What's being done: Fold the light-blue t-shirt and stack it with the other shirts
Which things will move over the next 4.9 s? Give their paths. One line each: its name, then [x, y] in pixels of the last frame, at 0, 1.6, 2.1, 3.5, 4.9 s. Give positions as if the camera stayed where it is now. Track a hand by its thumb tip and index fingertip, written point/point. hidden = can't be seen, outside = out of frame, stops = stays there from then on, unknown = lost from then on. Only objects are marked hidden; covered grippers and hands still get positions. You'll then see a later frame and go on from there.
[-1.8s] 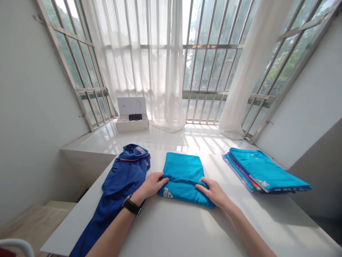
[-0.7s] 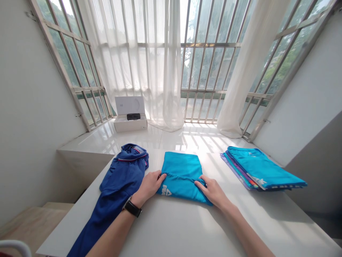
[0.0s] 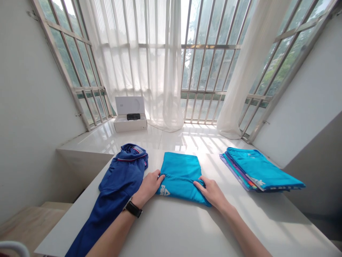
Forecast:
left hand: [163, 175]/[161, 180] [163, 176]/[159, 181] [163, 177]/[159, 183] [164, 180]/[167, 180] [172, 185]/[168, 190]
right hand: [194, 181]/[198, 187] [195, 187]/[202, 189] [196, 191]/[205, 195] [181, 202]/[179, 201] [200, 188]/[195, 186]

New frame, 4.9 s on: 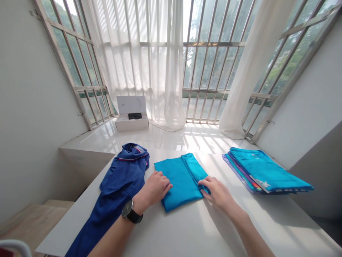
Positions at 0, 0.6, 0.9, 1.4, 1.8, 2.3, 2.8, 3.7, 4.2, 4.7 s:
light-blue t-shirt: [181, 181] [186, 192] [186, 187] [183, 180] [182, 181] [183, 176] [183, 185] [183, 185] [184, 185] [184, 183]
left hand: [173, 185]/[169, 191] [190, 237]/[198, 219] [188, 212]/[198, 210] [180, 198]/[184, 195] [184, 209]/[183, 199] [171, 179]/[168, 185] [167, 187]/[162, 190] [167, 183]/[157, 191] [173, 193]/[171, 191] [162, 180]/[165, 182]
right hand: [202, 189]/[197, 186] [200, 178]/[198, 173] [200, 178]/[198, 171] [190, 212]/[187, 194] [196, 203]/[189, 198] [201, 183]/[200, 185] [199, 183]/[203, 189] [201, 183]/[209, 195] [202, 187]/[205, 188] [193, 203]/[190, 206]

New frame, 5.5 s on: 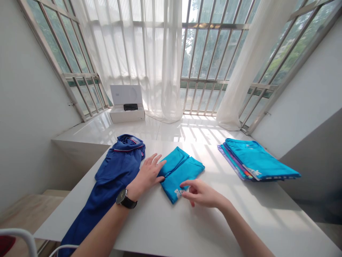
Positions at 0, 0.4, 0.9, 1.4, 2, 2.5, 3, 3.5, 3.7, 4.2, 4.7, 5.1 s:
left hand: [162, 176]/[167, 163] [167, 176]/[166, 176] [163, 173]/[158, 174] [161, 170]/[157, 173] [158, 168]/[156, 165] [159, 167]/[160, 165] [157, 166]/[158, 167] [156, 168]/[157, 171] [157, 168]/[157, 171] [169, 174]/[170, 172] stops
right hand: [183, 195]/[179, 190] [190, 175]/[188, 173] [190, 178]/[194, 178] [191, 175]/[194, 177] [193, 172]/[196, 168] [192, 170]/[190, 165] [191, 170]/[189, 171] [194, 171]/[192, 173] [194, 174]/[192, 175] [193, 175]/[193, 178] [196, 176]/[193, 178] [189, 179]/[190, 179]

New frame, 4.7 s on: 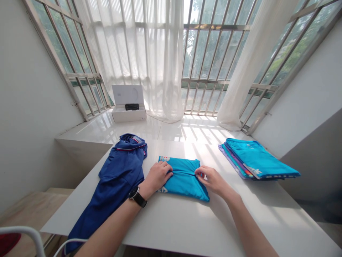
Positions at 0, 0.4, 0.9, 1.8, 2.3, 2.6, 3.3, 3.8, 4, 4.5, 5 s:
light-blue t-shirt: [181, 177] [181, 177] [181, 177] [180, 177] [180, 177] [179, 178] [180, 176] [178, 178] [178, 176] [179, 184] [180, 188]
left hand: [172, 173]/[172, 173] [172, 173]/[172, 172] [171, 172]/[171, 171] [167, 170]/[166, 171] [166, 169]/[165, 171] [167, 170]/[166, 172] [172, 171]/[172, 172] [172, 174]/[170, 173] [171, 172]/[170, 172] [173, 179]/[172, 182] [175, 185]/[175, 185]
right hand: [197, 174]/[195, 177] [191, 177]/[191, 177] [193, 174]/[195, 179] [192, 174]/[192, 177] [193, 174]/[192, 177] [193, 174]/[192, 177] [201, 164]/[200, 165] [189, 174]/[186, 173] [190, 172]/[188, 174] stops

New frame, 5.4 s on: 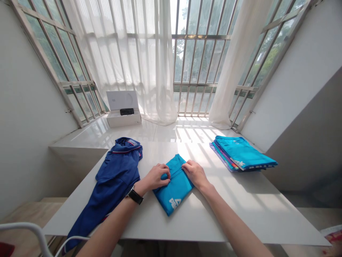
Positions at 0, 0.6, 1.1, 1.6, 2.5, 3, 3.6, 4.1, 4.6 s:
light-blue t-shirt: [173, 183] [176, 179] [169, 204] [172, 204] [178, 174] stops
left hand: [169, 180]/[170, 179] [197, 188]/[190, 172] [187, 240]/[190, 214] [164, 203]/[168, 194] [174, 174]/[171, 169] [169, 167]/[168, 167] [160, 168]/[166, 167] [160, 165]/[160, 167] [158, 168]/[158, 171]
right hand: [184, 166]/[183, 169] [204, 247]/[199, 246] [217, 238]/[214, 235] [191, 210]/[186, 204] [184, 171]/[188, 173] [185, 170]/[187, 171] [189, 167]/[188, 167] stops

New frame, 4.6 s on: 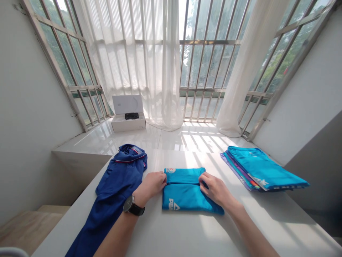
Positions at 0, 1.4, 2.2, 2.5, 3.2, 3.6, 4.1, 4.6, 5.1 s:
left hand: [164, 182]/[164, 185] [164, 182]/[163, 186] [164, 183]/[163, 188] [163, 184]/[163, 188] [175, 188]/[175, 182] [176, 189]/[175, 187] [175, 185]/[174, 187] stops

